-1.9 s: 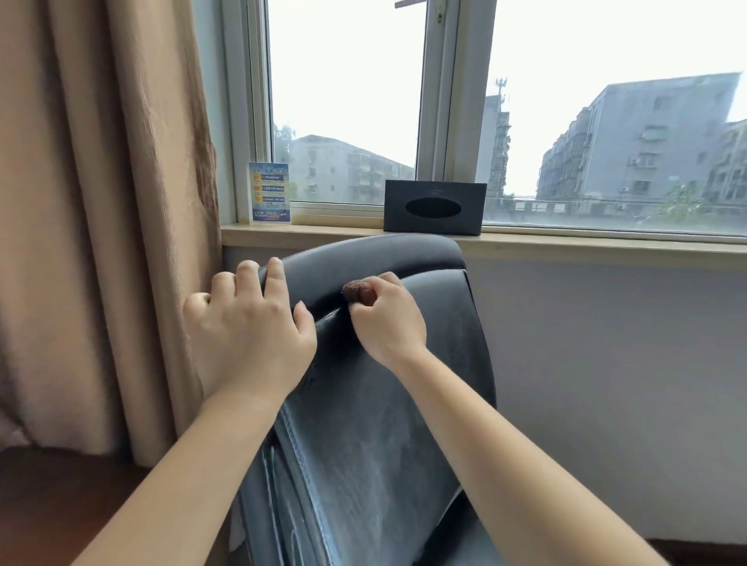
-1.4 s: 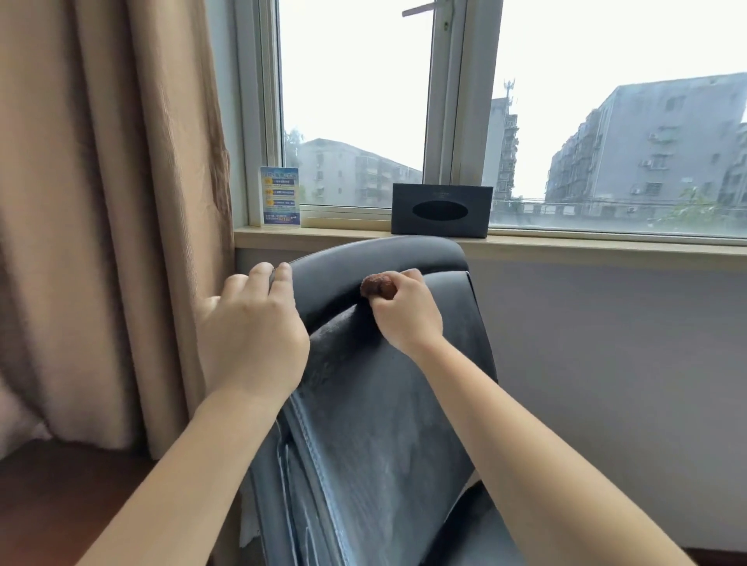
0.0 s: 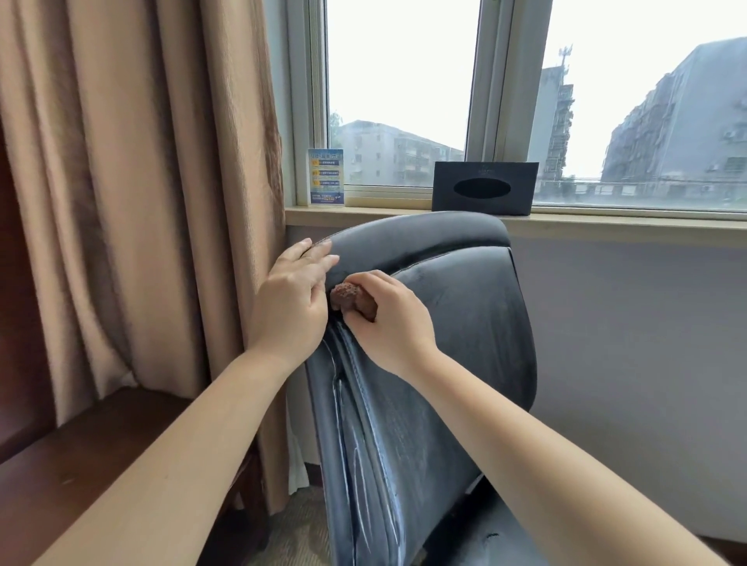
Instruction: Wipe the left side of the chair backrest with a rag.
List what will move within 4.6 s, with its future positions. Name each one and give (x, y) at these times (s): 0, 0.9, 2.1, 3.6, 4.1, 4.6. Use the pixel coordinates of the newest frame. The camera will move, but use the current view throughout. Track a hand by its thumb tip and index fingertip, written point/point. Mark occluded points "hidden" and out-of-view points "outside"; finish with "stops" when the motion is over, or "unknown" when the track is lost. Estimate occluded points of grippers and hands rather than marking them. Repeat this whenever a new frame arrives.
brown rag: (351, 299) (359, 318) (351, 323) (371, 358) (371, 348) (369, 359)
left hand: (312, 274)/(330, 258) (308, 281)/(330, 264) (308, 276)/(334, 270) (309, 279)/(337, 281) (307, 281)/(336, 288) (314, 296)/(337, 274)
right hand: (349, 303)/(338, 281) (344, 322)/(338, 306) (341, 326)/(327, 307) (365, 361)/(350, 344) (361, 352)/(349, 335) (363, 363)/(350, 346)

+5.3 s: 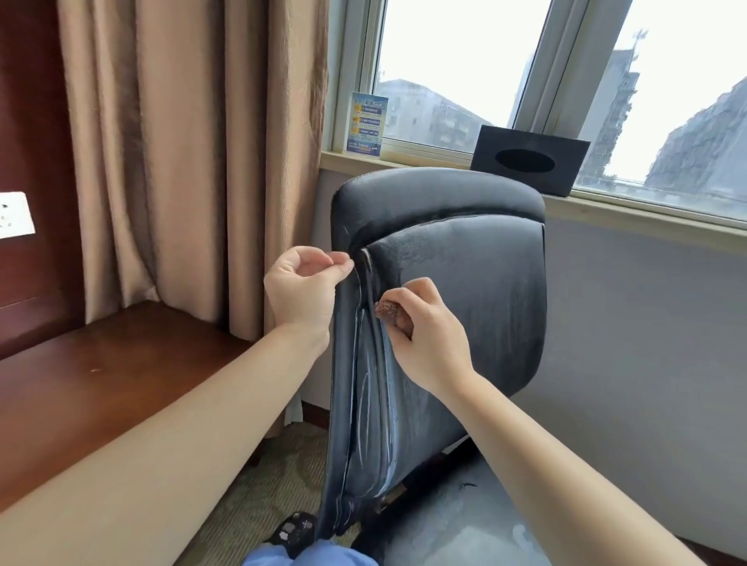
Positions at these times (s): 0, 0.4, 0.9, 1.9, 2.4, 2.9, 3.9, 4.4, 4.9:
brown rag: (393, 315) (370, 274) (375, 274) (364, 309) (355, 329) (358, 346) (396, 332) (394, 351) (398, 357)
left hand: (349, 265)/(332, 262) (340, 256)/(335, 242) (326, 271)/(338, 249) (326, 286)/(339, 264) (323, 289)/(339, 266) (327, 295)/(344, 277) (347, 289)/(355, 281) (345, 283)/(346, 288) (343, 320)/(346, 318)
right hand: (391, 319)/(380, 305) (370, 273)/(362, 258) (380, 278)/(373, 264) (378, 303)/(376, 312) (373, 330)/(375, 334) (373, 349)/(369, 349) (387, 331)/(385, 318) (386, 351)/(380, 340) (385, 351)/(384, 341)

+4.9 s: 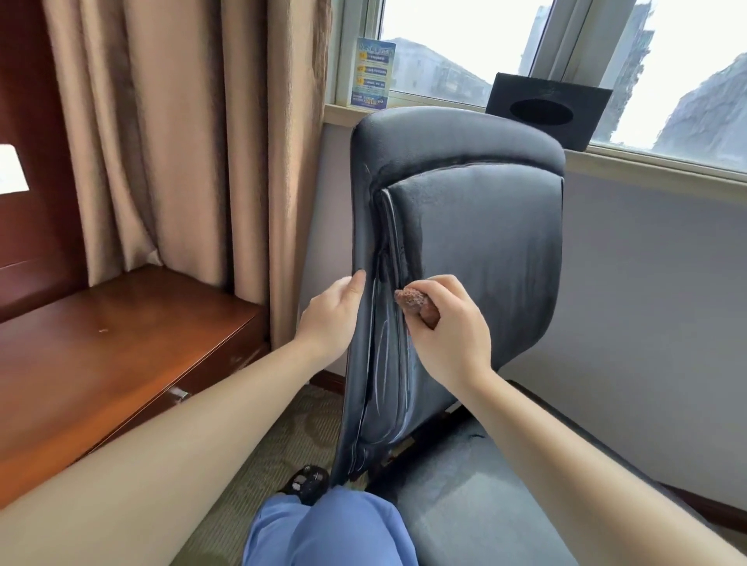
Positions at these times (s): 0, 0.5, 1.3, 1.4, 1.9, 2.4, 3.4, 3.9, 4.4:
brown rag: (417, 305) (418, 325) (423, 343) (423, 346) (434, 360) (432, 374) (425, 388) (427, 406) (432, 422)
left hand: (359, 268)/(360, 270) (371, 257)/(367, 269) (357, 272)/(340, 326) (369, 274)/(349, 326) (355, 296)/(325, 354) (357, 314)/(329, 375) (359, 364)/(348, 342) (350, 368)/(347, 344) (352, 381)/(348, 352)
right hand: (403, 299)/(402, 289) (408, 324)/(407, 312) (416, 341)/(406, 332) (414, 344)/(406, 337) (417, 360)/(417, 352) (417, 370)/(419, 366) (409, 377)/(413, 372) (411, 393)/(412, 389) (414, 406)/(415, 402)

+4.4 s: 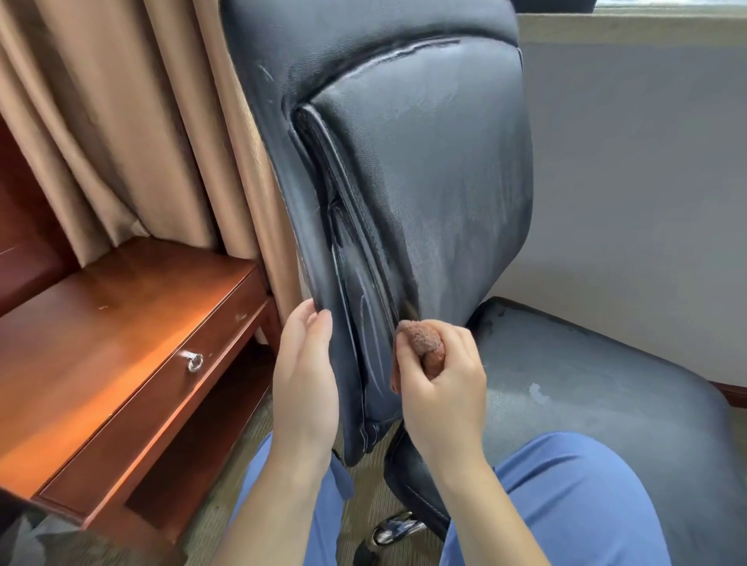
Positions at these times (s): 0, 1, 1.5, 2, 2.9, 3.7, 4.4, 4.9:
brown rag: (423, 344) (400, 304) (389, 282) (378, 264) (365, 295) (354, 278) (354, 297) (351, 273)
left hand: (324, 313)/(324, 285) (308, 289)/(334, 269) unknown
right hand: (402, 331)/(404, 326) (389, 281)/(394, 281) (379, 259)/(387, 261) (369, 243)/(372, 240) (357, 284)/(354, 267) (344, 270)/(341, 258) (356, 295)/(342, 274) (352, 266)/(339, 247)

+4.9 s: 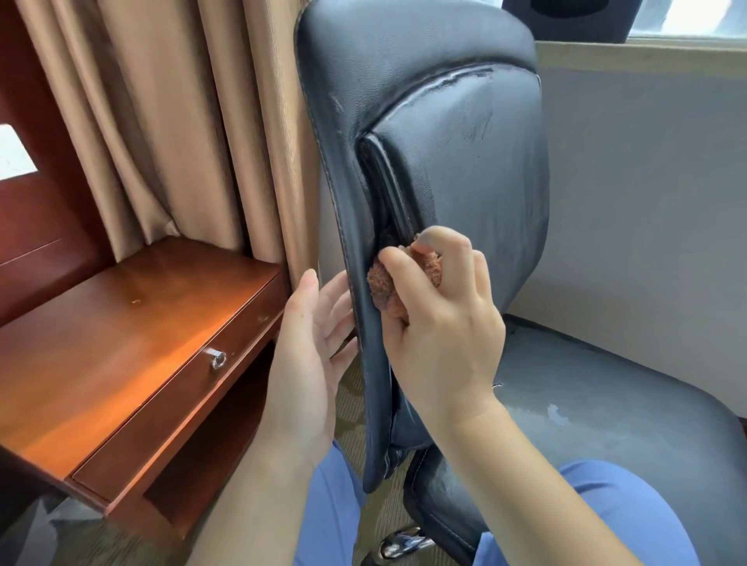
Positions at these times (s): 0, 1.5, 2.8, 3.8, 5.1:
brown rag: (397, 281) (399, 331) (432, 325) (425, 357) (444, 364)
left hand: (319, 272)/(376, 260) (317, 282)/(375, 268) (339, 304)/(375, 285) (354, 325)/(374, 301) (353, 334)/(366, 301)
right hand: (398, 274)/(387, 256) (398, 329)/(391, 315) (428, 316)/(416, 300) (421, 330)/(421, 326) (430, 344)/(449, 332)

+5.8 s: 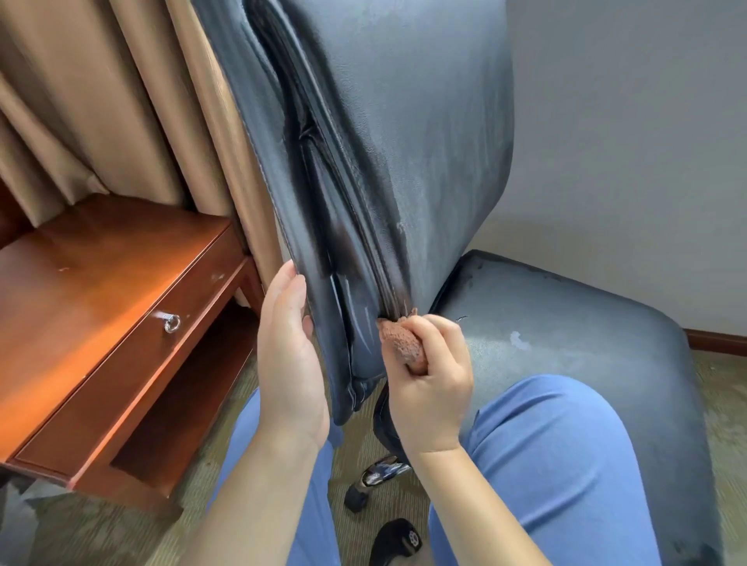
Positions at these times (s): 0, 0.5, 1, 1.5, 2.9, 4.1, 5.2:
brown rag: (404, 345) (405, 353) (407, 357) (406, 334) (357, 326) (342, 335) (319, 249)
left hand: (301, 279)/(304, 251) (302, 278)/(306, 252) (302, 285)/(311, 258) (302, 289)/(322, 266) (299, 279)/(333, 259) (293, 280)/(325, 261) (284, 283)/(317, 261)
right hand: (390, 328)/(399, 324) (390, 338)/(400, 332) (391, 339)/(404, 329) (389, 318)/(410, 308) (361, 323)/(353, 306) (345, 318)/(342, 308) (334, 241)/(325, 226)

